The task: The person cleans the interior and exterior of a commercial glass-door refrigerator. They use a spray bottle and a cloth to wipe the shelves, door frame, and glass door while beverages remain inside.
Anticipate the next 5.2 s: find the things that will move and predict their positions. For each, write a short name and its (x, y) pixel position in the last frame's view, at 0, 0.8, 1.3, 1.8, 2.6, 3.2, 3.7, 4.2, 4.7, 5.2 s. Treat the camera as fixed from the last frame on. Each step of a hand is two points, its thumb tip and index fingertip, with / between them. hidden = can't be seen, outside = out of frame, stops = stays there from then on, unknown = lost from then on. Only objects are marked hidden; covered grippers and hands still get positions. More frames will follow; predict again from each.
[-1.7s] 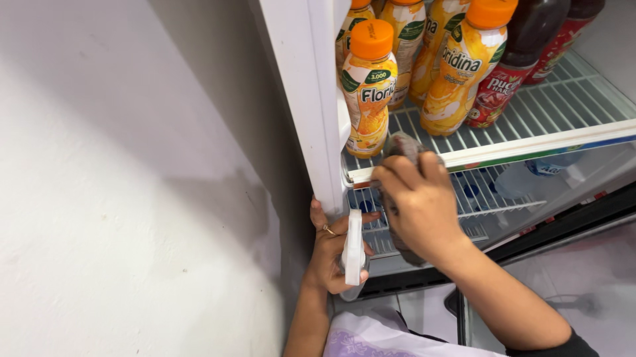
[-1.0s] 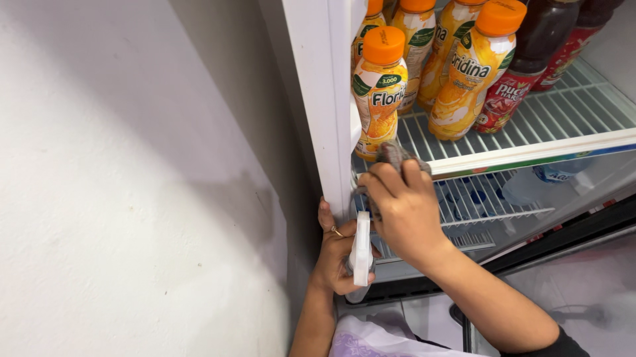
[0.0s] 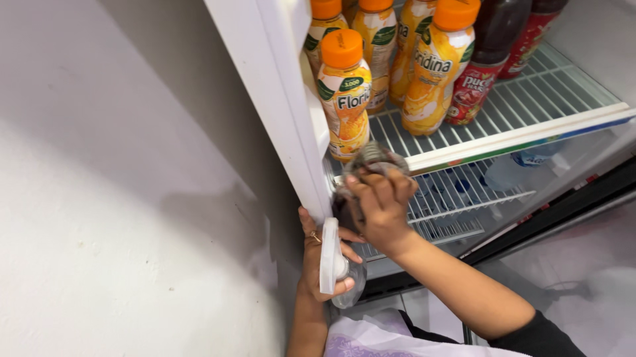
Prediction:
clear plastic spray bottle: (341, 271) (313, 310) (377, 318) (518, 331) outside outside outside outside outside outside
gray-brown striped cloth: (366, 178) (319, 196) (370, 237) (618, 306) outside outside outside hidden outside outside
left hand: (354, 279)/(350, 235) (330, 318)/(325, 293) (388, 334)/(390, 309) outside/(547, 326) outside outside outside unknown
right hand: (351, 197)/(351, 180) (308, 220)/(315, 192) (374, 263)/(371, 239) (619, 312)/outside outside outside unknown

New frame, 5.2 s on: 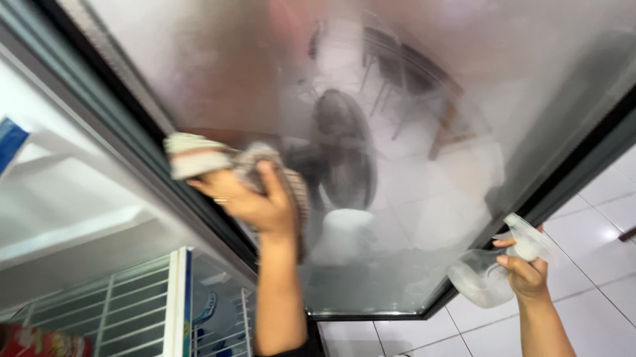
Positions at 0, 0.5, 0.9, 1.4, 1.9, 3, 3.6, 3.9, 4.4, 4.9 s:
clear plastic spray bottle: (499, 267) (487, 255) (487, 245) (478, 249) (464, 270) (249, 355) outside outside outside outside
gray-brown striped cloth: (248, 177) (221, 137) (456, 130) (199, 92) (306, 261) (207, 336) outside outside (46, 326) outside
left hand: (266, 161)/(213, 160) (233, 116)/(186, 104) (470, 141)/(491, 119) (206, 59)/(145, 37) (315, 257)/(306, 246) outside/(201, 324) outside outside outside outside
right hand: (506, 263)/(505, 235) (491, 247)/(502, 214) (492, 235)/(500, 211) (480, 237)/(489, 213) (464, 264)/(499, 228) (232, 352)/(207, 312) outside outside outside outside

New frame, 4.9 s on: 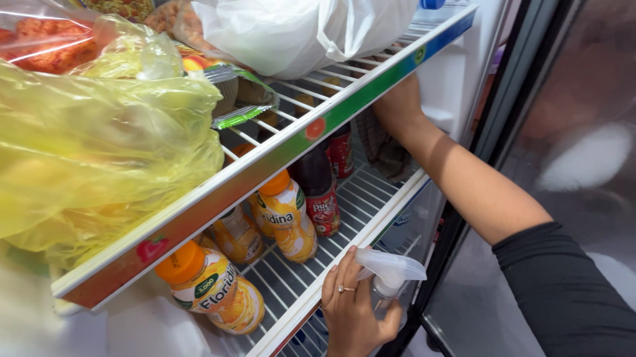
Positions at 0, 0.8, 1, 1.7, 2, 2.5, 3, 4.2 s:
clear plastic spray bottle: (387, 289) (392, 288) (392, 289) (393, 288) (396, 288) (397, 285) (397, 287) (400, 295)
gray-brown striped cloth: (383, 144) (420, 118) (429, 110) (625, 168) (482, 142) (446, 183) (444, 173) (446, 258)
left hand: (388, 299)/(372, 270) (395, 302)/(377, 269) (395, 302)/(376, 269) (399, 298)/(379, 268) (399, 297)/(380, 270) (399, 294)/(382, 269) (400, 294)/(383, 270) (402, 298)/(387, 273)
right hand: (366, 80)/(355, 67) (445, 101)/(421, 71) (451, 111)/(431, 81) (617, 200)/(635, 171) (454, 134)/(440, 119) (456, 197)/(447, 167) (459, 177)/(448, 148) (461, 261)/(454, 242)

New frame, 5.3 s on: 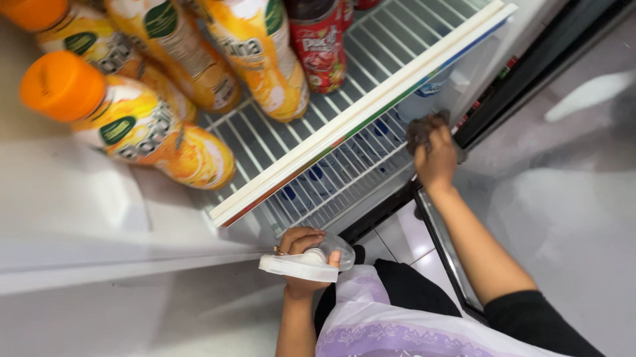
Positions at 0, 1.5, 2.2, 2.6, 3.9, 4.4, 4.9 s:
clear plastic spray bottle: (316, 258) (246, 331) (232, 339) (231, 339) (233, 338) (237, 329) (243, 323)
gray-brown striped cloth: (425, 134) (183, 238) (191, 292) (190, 202) (113, 253) (153, 269) (323, 152)
left hand: (340, 248)/(321, 241) (267, 312)/(244, 309) (250, 321)/(231, 319) (248, 322)/(228, 319) (249, 320)/(230, 318) (254, 313)/(233, 309) (262, 307)/(244, 301)
right hand: (423, 145)/(423, 127) (208, 227)/(141, 217) (216, 265)/(166, 256) (215, 225)/(164, 206) (158, 265)/(86, 261) (166, 258)/(95, 250) (308, 122)/(290, 94)

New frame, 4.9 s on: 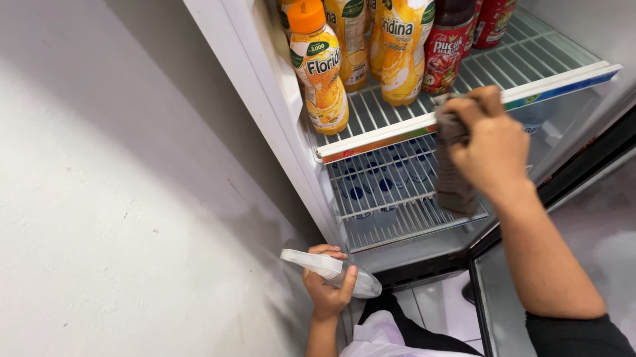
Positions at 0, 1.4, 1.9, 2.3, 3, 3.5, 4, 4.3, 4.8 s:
clear plastic spray bottle: (336, 274) (342, 242) (337, 242) (338, 242) (335, 245) (337, 243) (337, 239) stops
gray-brown striped cloth: (454, 154) (432, 191) (412, 192) (398, 193) (401, 185) (456, 181) (425, 185) (424, 185) (431, 180)
left hand: (354, 267)/(341, 258) (358, 236)/(346, 228) (356, 236)/(343, 228) (355, 237)/(344, 228) (354, 242)/(343, 233) (356, 239)/(345, 228) stops
right hand: (449, 132)/(448, 109) (434, 172)/(447, 153) (377, 170)/(380, 164) (400, 197)/(388, 193) (383, 171)/(379, 159) (435, 149)/(436, 140) (402, 162)/(405, 151) (402, 159)/(405, 151) (399, 168)/(406, 148)

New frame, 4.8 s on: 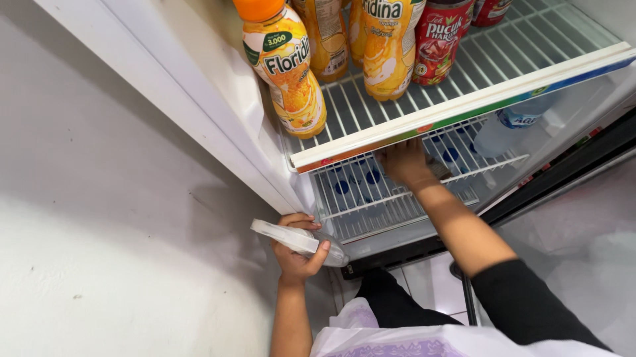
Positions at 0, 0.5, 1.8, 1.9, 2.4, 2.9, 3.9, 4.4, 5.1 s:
clear plastic spray bottle: (305, 244) (309, 246) (304, 249) (305, 247) (310, 243) (311, 244) (312, 243) (321, 240) (376, 232)
gray-brown striped cloth: (412, 167) (429, 153) (370, 158) (367, 160) (351, 184) (352, 170) (359, 180) (356, 186) (466, 167)
left hand: (326, 240)/(315, 229) (329, 242)/(317, 232) (325, 246)/(313, 233) (326, 244)/(314, 231) (332, 240)/(320, 228) (332, 240)/(321, 228) (334, 242)/(322, 229) (342, 236)/(328, 227) (385, 236)/(375, 220)
right hand: (379, 153)/(386, 131) (387, 143)/(387, 133) (318, 163)/(315, 154) (321, 167)/(317, 156) (351, 202)/(331, 200) (332, 179)/(323, 169) (333, 192)/(322, 179) (359, 201)/(350, 198) (413, 151)/(422, 129)

